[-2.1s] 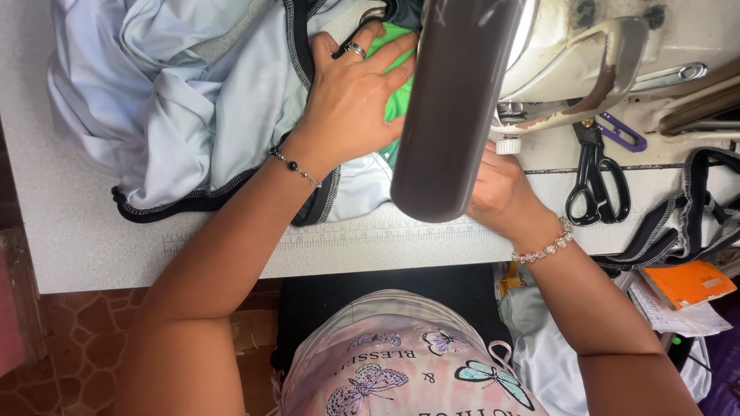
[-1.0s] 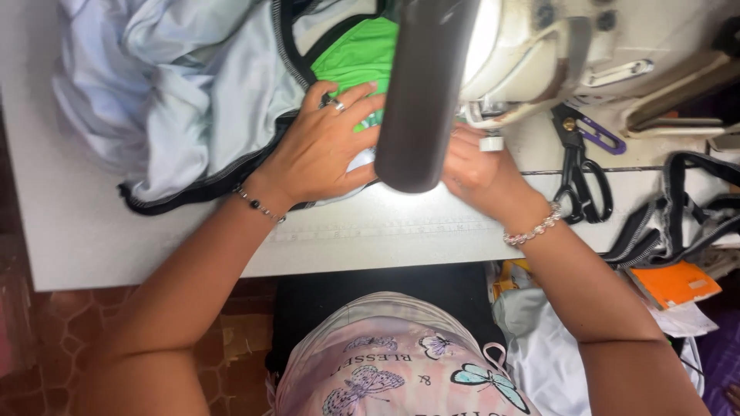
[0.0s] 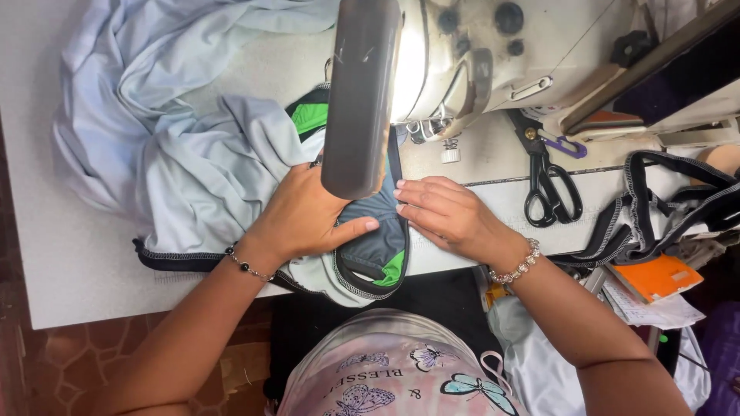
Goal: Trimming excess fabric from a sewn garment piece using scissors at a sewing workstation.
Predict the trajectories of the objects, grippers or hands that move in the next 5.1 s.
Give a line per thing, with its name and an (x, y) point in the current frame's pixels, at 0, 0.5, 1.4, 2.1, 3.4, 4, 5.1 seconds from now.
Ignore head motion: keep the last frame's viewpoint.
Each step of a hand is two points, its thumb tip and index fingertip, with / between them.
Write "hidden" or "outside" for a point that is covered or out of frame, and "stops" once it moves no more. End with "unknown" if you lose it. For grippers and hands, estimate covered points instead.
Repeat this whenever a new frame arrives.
pale blue and green jersey with black trim: (225, 156) (212, 160) (215, 145) (217, 143) (211, 135) (213, 137) (214, 120)
left hand: (377, 218)/(369, 192) (374, 194)/(370, 159) (391, 211)/(394, 183) (385, 206)/(369, 193) (356, 177)/(348, 184) (359, 128)/(361, 139) (356, 126)/(349, 142)
right hand: (403, 214)/(399, 211) (400, 191)/(394, 191) (399, 206)/(393, 201) (396, 205)/(388, 199) (396, 188)/(387, 187) (403, 181)/(391, 178) (396, 183)/(403, 191)

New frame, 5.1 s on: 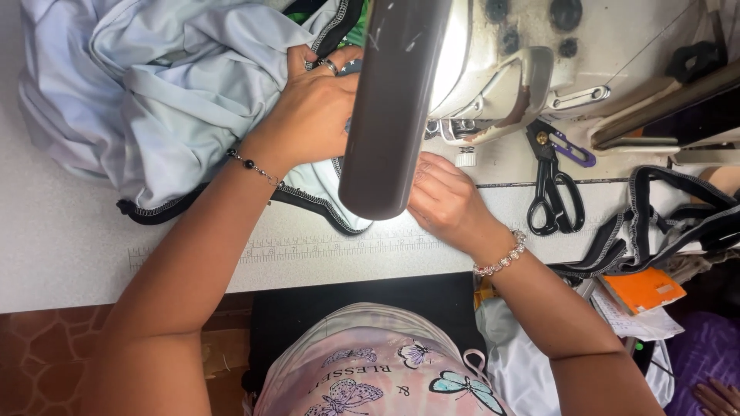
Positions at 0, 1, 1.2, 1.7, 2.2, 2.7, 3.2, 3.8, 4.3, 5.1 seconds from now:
pale blue and green jersey with black trim: (202, 98) (206, 90) (210, 86) (206, 92) (198, 81) (204, 126) (210, 127) (209, 115) (209, 173) (223, 144)
left hand: (358, 117)/(350, 133) (386, 227)/(390, 201) (405, 220)/(400, 196) (381, 221)/(376, 184) (366, 189)/(363, 158) (407, 246)/(384, 224) (375, 231)/(382, 192) (367, 202)/(372, 167) (384, 318)/(364, 306) (378, 204)/(403, 167)
right hand: (398, 182)/(405, 191) (396, 193)/(391, 188) (404, 209)/(398, 198) (405, 205)/(399, 202) (399, 178)/(397, 180) (392, 221)/(390, 212) (407, 219)/(403, 217) (405, 188)/(405, 193) (388, 209)/(383, 202) (411, 245)/(397, 233)

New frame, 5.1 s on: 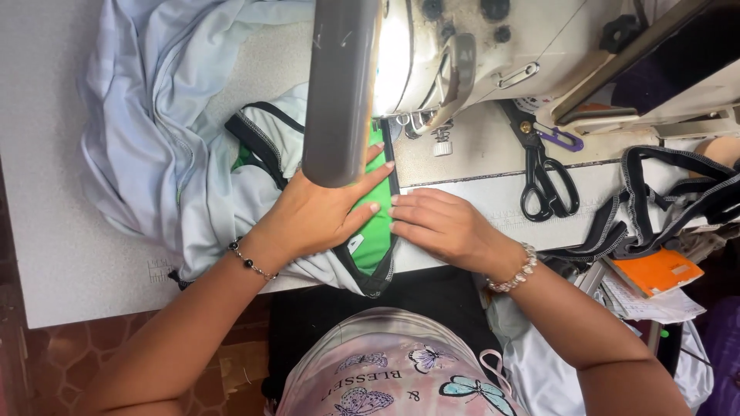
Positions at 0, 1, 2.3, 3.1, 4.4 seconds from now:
pale blue and green jersey with black trim: (225, 156) (222, 141) (220, 158) (222, 139) (236, 149)
left hand: (371, 202)/(391, 166) (364, 214)/(353, 189) (368, 245)/(382, 210) (346, 207)/(341, 174) (349, 212)/(357, 204)
right hand: (402, 235)/(390, 227) (395, 203)/(391, 204) (399, 234)/(388, 229) (395, 184)/(406, 191) (400, 219)/(388, 218)

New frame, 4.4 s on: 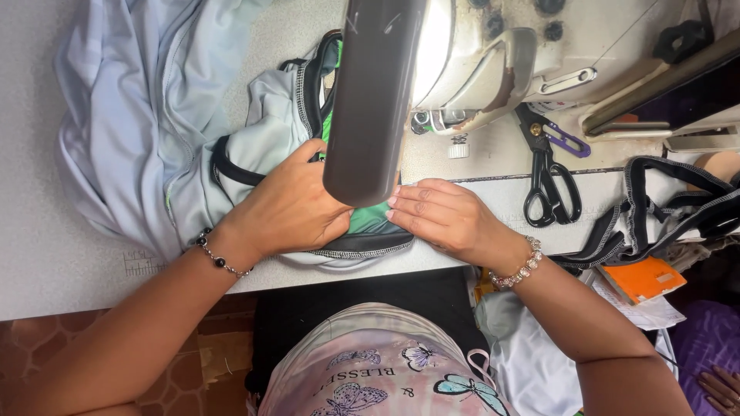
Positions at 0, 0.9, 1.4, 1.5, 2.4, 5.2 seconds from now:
pale blue and green jersey with black trim: (225, 133) (219, 134) (221, 124) (219, 123) (212, 97) (208, 73)
left hand: (347, 207)/(355, 198) (377, 243)/(379, 245) (373, 211)/(370, 193) (369, 213)/(370, 192) (362, 201)/(353, 186) (374, 161)/(368, 144)
right hand: (403, 220)/(389, 217) (395, 192)/(401, 190) (415, 192)/(407, 196) (417, 190)/(408, 195) (416, 174)/(411, 179) (733, 165)/(725, 179)

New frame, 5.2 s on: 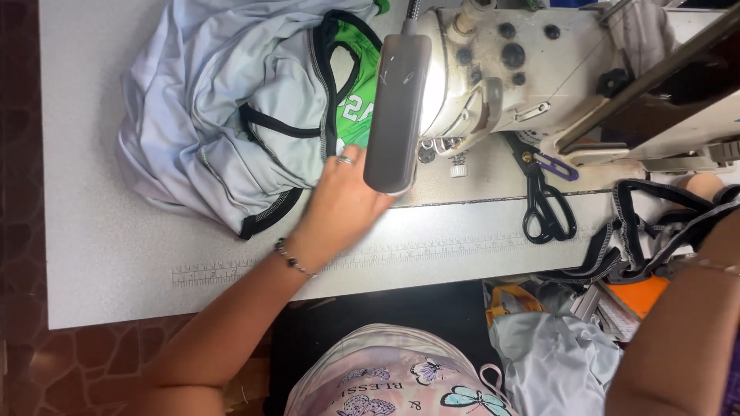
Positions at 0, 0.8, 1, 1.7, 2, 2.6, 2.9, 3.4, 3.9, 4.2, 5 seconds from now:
pale blue and green jersey with black trim: (254, 116) (261, 121) (261, 109) (261, 113) (255, 124) (270, 163) (267, 154) (260, 160) (260, 144) (246, 131) (268, 158)
left hand: (389, 184)/(383, 171) (394, 158)/(372, 135) (368, 150)/(362, 141) (390, 222)/(374, 206) (381, 201)/(380, 187) (407, 194)/(387, 200) (385, 200)/(409, 187) (380, 235)/(388, 219) (375, 205)/(380, 192) (351, 178)/(346, 144) (409, 226)/(413, 192)
right hand: (714, 182)/(710, 195) (418, 191)/(411, 192) (410, 189)/(406, 193) (408, 197)/(405, 202) (415, 192)/(416, 199) (409, 222)/(402, 219) (417, 225)/(411, 224) (416, 223)/(410, 223) (415, 200)/(417, 205) (426, 189)/(420, 180) (419, 226)/(409, 223)

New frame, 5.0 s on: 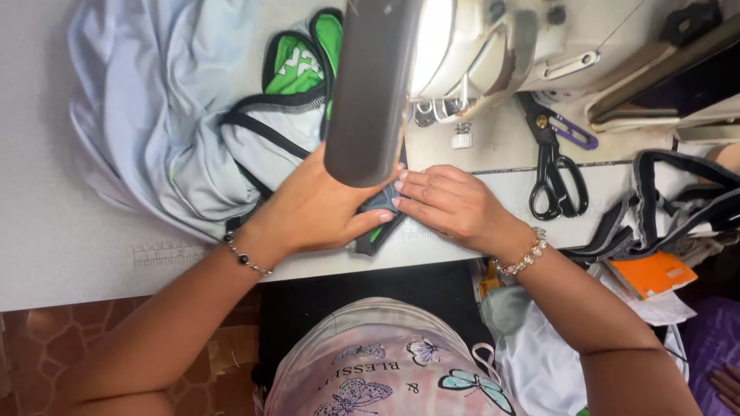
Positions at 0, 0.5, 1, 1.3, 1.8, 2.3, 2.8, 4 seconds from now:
pale blue and green jersey with black trim: (225, 127) (215, 131) (218, 116) (228, 125) (228, 123) (219, 122) (220, 111) (222, 108)
left hand: (396, 210)/(402, 170) (383, 217)/(379, 175) (379, 206)/(364, 172) (403, 228)/(391, 217) (367, 204)/(397, 174) (358, 194)/(358, 188) (369, 196)/(369, 188) (382, 208)/(366, 168)
right hand: (407, 211)/(396, 205) (409, 199)/(395, 195) (440, 138)/(459, 139) (397, 192)/(386, 191) (408, 205)/(401, 204) (402, 184)/(399, 188) (403, 164)/(406, 169) (507, 157)/(501, 153)

